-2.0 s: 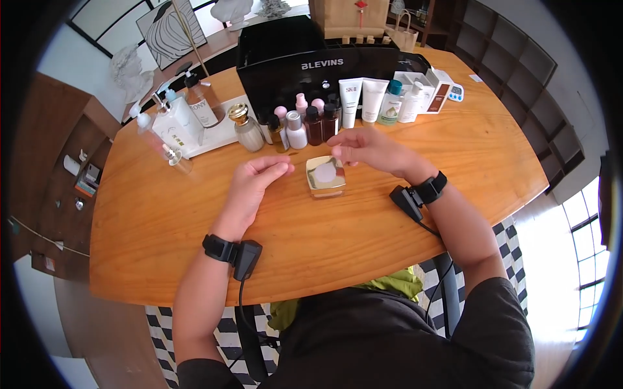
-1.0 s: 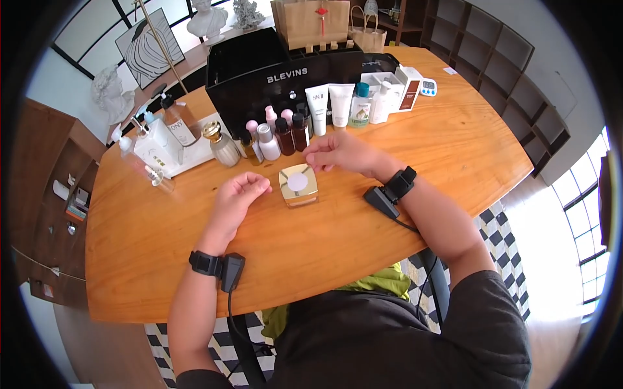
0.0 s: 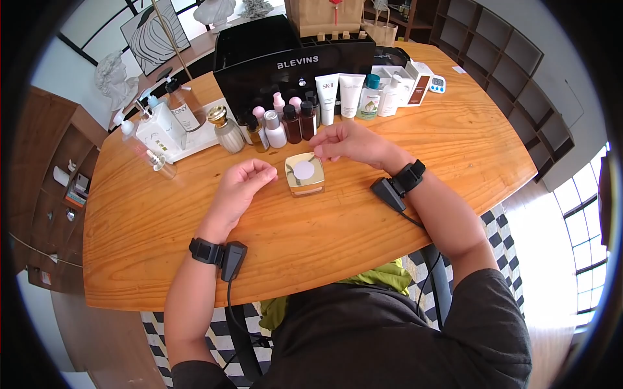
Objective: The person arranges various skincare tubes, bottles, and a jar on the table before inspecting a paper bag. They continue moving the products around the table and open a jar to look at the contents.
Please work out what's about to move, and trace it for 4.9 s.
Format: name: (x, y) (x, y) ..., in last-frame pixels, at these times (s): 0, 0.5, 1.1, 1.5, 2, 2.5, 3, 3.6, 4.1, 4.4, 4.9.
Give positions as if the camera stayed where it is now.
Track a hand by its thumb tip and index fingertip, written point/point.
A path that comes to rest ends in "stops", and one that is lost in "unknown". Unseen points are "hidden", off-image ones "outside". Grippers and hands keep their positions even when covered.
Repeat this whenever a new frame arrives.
square jar with gold lid: (305, 173) (304, 174) (305, 173) (304, 173) (303, 172) (303, 179) (298, 179) (298, 178) (293, 180) stops
left hand: (273, 170)/(275, 173) (285, 187)/(284, 171) (285, 190)/(290, 171) (287, 193)/(292, 184) (289, 197)/(288, 195) (277, 184)/(274, 170) (288, 198)/(281, 169) (289, 198)/(283, 165) (269, 181)/(276, 159) (273, 179)/(277, 163) (275, 178)/(277, 166)
right hand: (317, 151)/(311, 147) (324, 183)/(309, 150) (318, 164)/(309, 154) (318, 163)/(310, 155) (323, 181)/(307, 156) (313, 180)/(310, 164) (314, 197)/(290, 153) (311, 199)/(293, 157) (316, 194)/(294, 147) (312, 199)/(290, 156) (308, 200)/(278, 157)

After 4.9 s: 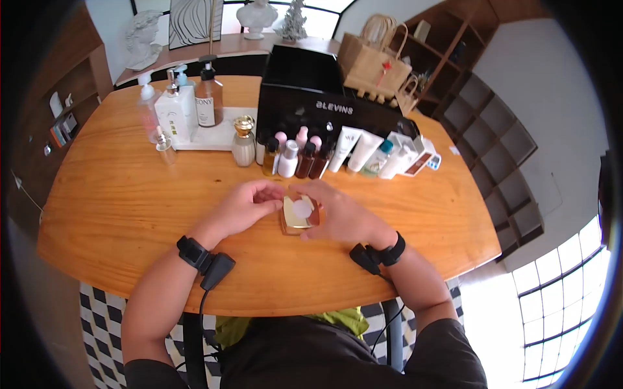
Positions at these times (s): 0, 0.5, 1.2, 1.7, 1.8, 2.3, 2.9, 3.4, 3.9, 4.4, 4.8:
square jar with gold lid: (300, 213) (302, 156) (286, 61) stops
left hand: (280, 205)/(284, 194) (263, 187)/(265, 183) (270, 196)/(271, 190) stops
right hand: (307, 235)/(292, 188) (306, 183)/(290, 140) (288, 72)/(290, 60) (289, 80)/(286, 66) (289, 81)/(288, 69) (295, 69)/(304, 67) (295, 65)/(296, 65) (292, 62)/(301, 66) (282, 48)/(288, 49) (288, 216)/(288, 215) (359, 228)/(357, 217)

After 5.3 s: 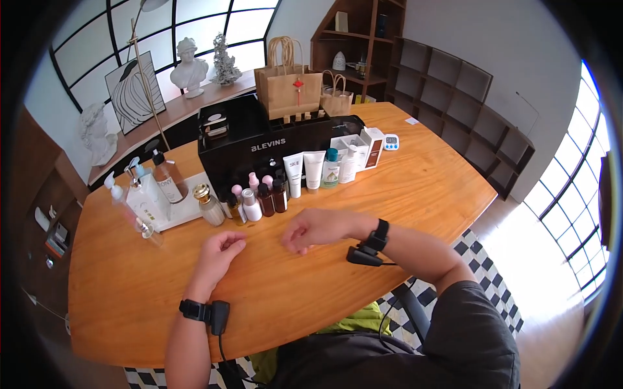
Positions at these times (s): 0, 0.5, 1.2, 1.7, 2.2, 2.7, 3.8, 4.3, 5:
ribbed cream bottle with gold cap: (209, 206) (209, 206) (209, 206) (209, 206) (209, 206) (210, 206) (185, 189) (179, 192) (171, 184)
right hand: (291, 248)/(290, 250) (289, 224)/(282, 227) (288, 223)/(283, 227) (289, 224)/(283, 228) (278, 227)/(275, 228) (195, 194)/(184, 188) (171, 189)/(167, 174) (159, 188)/(169, 180) (152, 180)/(163, 158)

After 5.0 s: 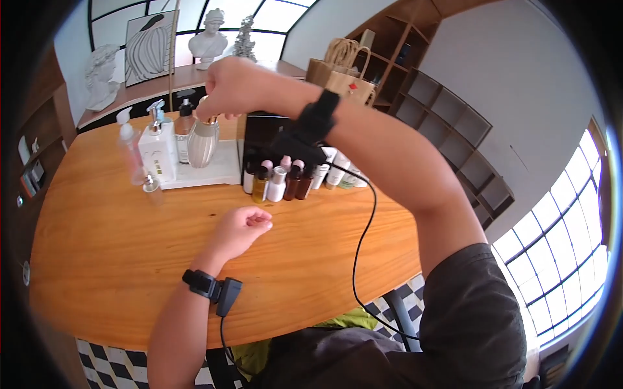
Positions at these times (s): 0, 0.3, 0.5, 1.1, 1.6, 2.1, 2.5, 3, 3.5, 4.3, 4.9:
ribbed cream bottle with gold cap: (202, 138) (337, 140) (391, 144) (380, 134) (377, 141) (376, 141) (374, 134) (364, 140) (363, 141) (322, 121) (192, 152)
right hand: (203, 122)/(221, 103) (352, 111)/(362, 97) (402, 125)/(407, 112) (389, 123)/(395, 113) (384, 132)/(389, 120) (384, 131)/(386, 125) (382, 121)/(386, 114) (370, 128)/(373, 121) (369, 131)/(370, 121) (328, 92)/(324, 75) (185, 138)/(194, 132)

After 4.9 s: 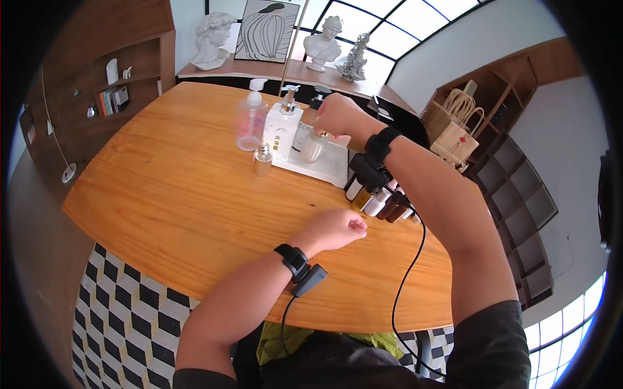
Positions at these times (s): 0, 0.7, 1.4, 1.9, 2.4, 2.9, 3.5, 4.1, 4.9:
left hand: (364, 232)/(361, 228) (365, 235)/(361, 229) (364, 234)/(360, 230) (368, 232)/(365, 226) (359, 225)/(357, 221) (366, 206)/(352, 183) (360, 211)/(358, 209) (358, 211)/(356, 210) (355, 209)/(354, 208)
right hand: (320, 130)/(328, 128) (303, 126)/(313, 121) (308, 129)/(312, 136) (358, 208)/(354, 213) (419, 230)/(414, 231) (420, 229)/(415, 233) (422, 227)/(418, 230) (459, 212)/(454, 214) (463, 217)/(462, 207)

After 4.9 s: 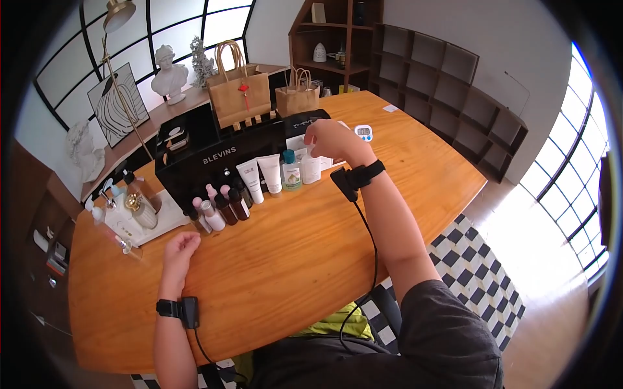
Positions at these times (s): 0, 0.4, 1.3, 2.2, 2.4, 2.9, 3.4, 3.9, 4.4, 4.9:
small white bottle: (310, 167) (316, 131) (317, 126) (316, 140) (313, 139) hidden hidden hidden hidden hidden
clear bottle with teal cap: (291, 172) (291, 172) (291, 172) (291, 172) (291, 172) (290, 171) (296, 153) (296, 128) (293, 139) (292, 141)
right hand: (315, 156)/(310, 144) (321, 107)/(323, 100) (319, 108)/(323, 104) (313, 131)/(316, 124) (312, 129)/(317, 123) (285, 163)/(288, 148) (297, 133)/(302, 125) (299, 114)/(307, 106) (292, 132)/(296, 125) (292, 124)/(298, 122)

